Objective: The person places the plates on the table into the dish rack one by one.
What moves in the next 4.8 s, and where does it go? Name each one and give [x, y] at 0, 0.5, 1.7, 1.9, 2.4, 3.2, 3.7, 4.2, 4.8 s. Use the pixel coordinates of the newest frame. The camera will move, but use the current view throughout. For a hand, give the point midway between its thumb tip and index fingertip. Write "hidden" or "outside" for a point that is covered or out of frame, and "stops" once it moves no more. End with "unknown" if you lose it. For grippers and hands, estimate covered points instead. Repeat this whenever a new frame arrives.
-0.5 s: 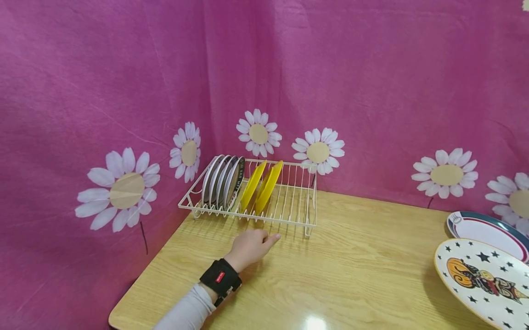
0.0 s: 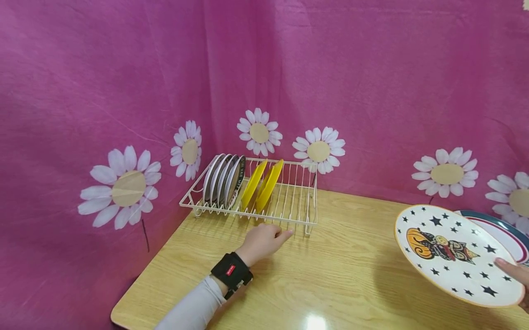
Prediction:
white Halloween plate with owl and stars: hidden [390, 239] [326, 221] [317, 213] [304, 191] [295, 168] [293, 174] [289, 184] [293, 189]
left hand: [287, 235] [309, 228] [290, 209] [284, 197] [278, 169] [286, 148] [295, 155] [301, 162] [303, 169]

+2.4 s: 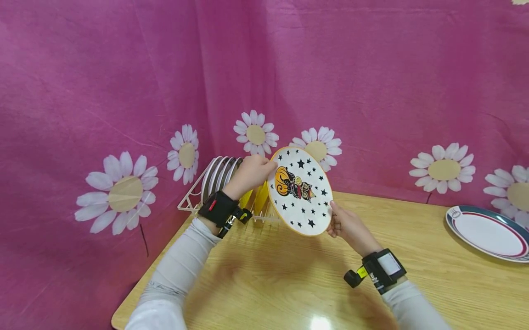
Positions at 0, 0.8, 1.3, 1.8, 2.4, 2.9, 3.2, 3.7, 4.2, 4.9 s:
white Halloween plate with owl and stars: [300, 191] [291, 169] [289, 175] [285, 184] [290, 189] [292, 192] [294, 192] [299, 177] [300, 175] [294, 186]
left hand: [273, 169] [282, 148] [291, 155] [297, 162] [300, 169] [300, 170] [300, 172] [306, 178] [307, 180] [303, 202]
right hand: [329, 207] [317, 217] [316, 217] [315, 217] [315, 218] [316, 218] [315, 218] [315, 218] [315, 217] [321, 214]

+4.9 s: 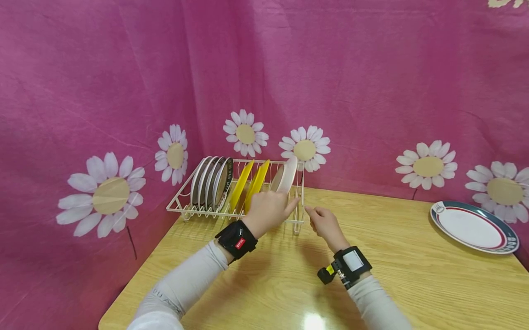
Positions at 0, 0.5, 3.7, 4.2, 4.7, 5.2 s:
white plate with teal and red rim: [474, 226] [474, 226] hidden [450, 208] [422, 185] [390, 183]
left hand: [292, 201] [283, 213] [264, 240] [272, 238] [287, 222] [306, 208]
right hand: [310, 212] [355, 210] unknown

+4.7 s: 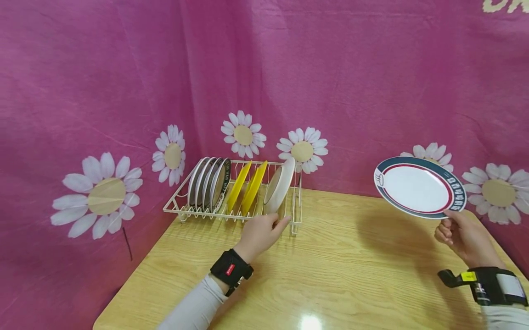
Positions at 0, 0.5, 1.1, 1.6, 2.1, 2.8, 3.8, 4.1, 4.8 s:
white plate with teal and red rim: [419, 187] [387, 184] [356, 192] [342, 193] [327, 187] [311, 172] [309, 167] [307, 172] [300, 183]
left hand: [285, 224] [304, 210] [316, 204] [313, 203] [302, 190] [291, 171] [311, 166] [310, 170] [306, 175]
right hand: [437, 209] [410, 208] [388, 218] [373, 221] [349, 220] [322, 211] [303, 222] stops

